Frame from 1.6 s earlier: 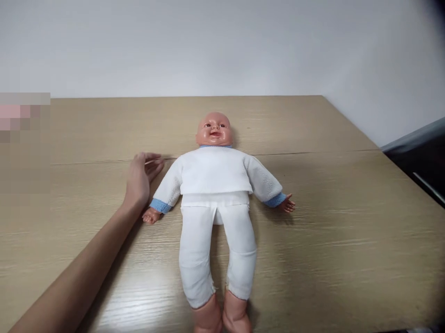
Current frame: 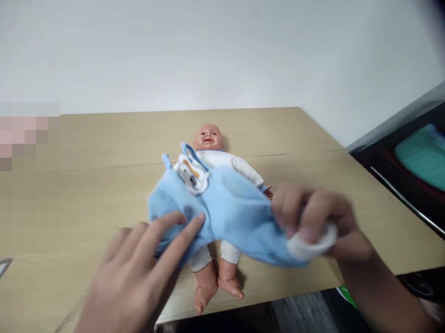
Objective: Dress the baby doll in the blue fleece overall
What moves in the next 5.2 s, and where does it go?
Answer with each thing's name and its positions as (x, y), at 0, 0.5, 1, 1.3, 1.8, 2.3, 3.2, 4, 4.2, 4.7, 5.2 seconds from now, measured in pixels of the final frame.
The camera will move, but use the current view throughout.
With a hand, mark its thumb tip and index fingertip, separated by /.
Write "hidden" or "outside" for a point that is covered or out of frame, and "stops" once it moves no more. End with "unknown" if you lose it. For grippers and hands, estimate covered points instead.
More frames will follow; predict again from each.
blue fleece overall: (221, 205) (208, 232) (206, 220) (208, 211) (209, 205) (214, 203) (213, 218) (217, 239) (215, 215) (212, 244) (213, 246)
baby doll in white clothes: (217, 166) (217, 166) (217, 166) (217, 166) (217, 166) (217, 166) (217, 166) (217, 166) (217, 166) (217, 166) (200, 170)
left hand: (178, 250)/(200, 218) (187, 205)/(176, 186) (185, 196)/(186, 195) (192, 188)/(189, 192) (187, 218)/(190, 213) (179, 180)/(199, 195) (201, 215)/(204, 209) (201, 235)/(195, 218) (198, 216)/(195, 203) (196, 246)/(192, 223) (199, 251)/(195, 222)

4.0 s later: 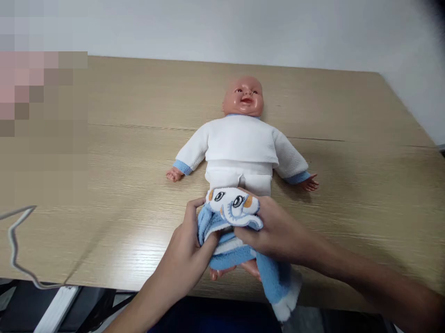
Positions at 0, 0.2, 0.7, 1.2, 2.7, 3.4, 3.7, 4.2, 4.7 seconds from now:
blue fleece overall: (240, 236) (240, 207) (232, 238) (233, 241) (255, 223) (270, 211) (268, 212) (261, 219) (259, 223)
baby doll in white clothes: (241, 165) (241, 165) (241, 165) (236, 147) (243, 146) stops
left hand: (220, 226)/(213, 203) (218, 203)/(216, 186) (213, 234)/(209, 208) (214, 239)/(213, 208) (214, 211)/(216, 189) (275, 203)/(272, 198) (273, 207)/(275, 199) (272, 237)/(276, 219) (268, 214)/(275, 204)
right hand: (237, 225)/(233, 223) (238, 201)/(244, 204) (245, 239)/(221, 216) (253, 238)/(226, 207) (290, 238)/(292, 231) (303, 189)/(314, 189) (295, 234)/(284, 198) (280, 212)/(269, 210) (271, 249)/(275, 244)

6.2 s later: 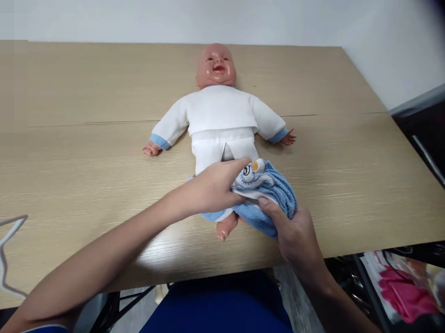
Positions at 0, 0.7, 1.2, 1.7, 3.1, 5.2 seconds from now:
blue fleece overall: (259, 194) (254, 208) (254, 205) (251, 197) (233, 175) hidden
left hand: (250, 193)/(251, 183) (230, 198)/(254, 178) (238, 202)/(266, 173) (245, 210)/(264, 179) (193, 169)/(189, 171) unknown
right hand: (256, 194)/(254, 191) (267, 222)/(265, 215) (263, 216)/(267, 209) (261, 210)/(273, 194) (255, 151)/(249, 150) unknown

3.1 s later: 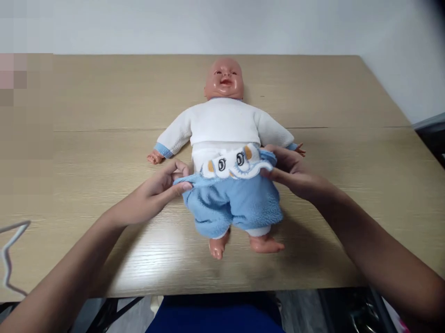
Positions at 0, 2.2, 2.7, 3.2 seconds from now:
blue fleece overall: (233, 191) hidden (230, 159) (232, 163)
baby doll in white clothes: (225, 145) hidden (226, 135) (227, 139)

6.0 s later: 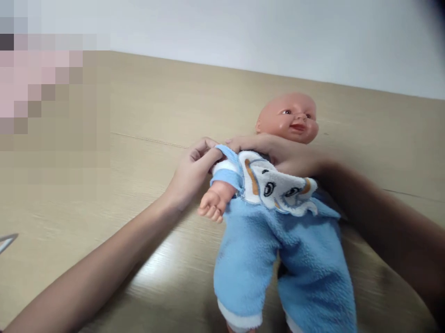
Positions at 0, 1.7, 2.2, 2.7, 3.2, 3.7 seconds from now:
blue fleece overall: (280, 231) (280, 233) (277, 234) (275, 234) (268, 237) (273, 243)
baby doll in white clothes: (280, 199) (282, 208) (279, 206) (274, 203) (269, 207) (311, 216)
left hand: (226, 150)/(217, 160) (252, 172)/(229, 163) (233, 167)/(216, 162) (232, 169)/(215, 161) (342, 204)/(335, 192) (388, 228)/(373, 228)
right hand: (244, 182)/(225, 169) (249, 149)/(251, 154) unknown

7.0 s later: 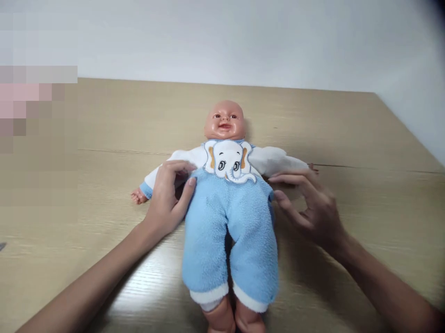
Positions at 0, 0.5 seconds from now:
left hand: (195, 179)/(195, 170) (189, 180)/(188, 178)
right hand: (275, 189)/(272, 178) (264, 183)/(271, 176)

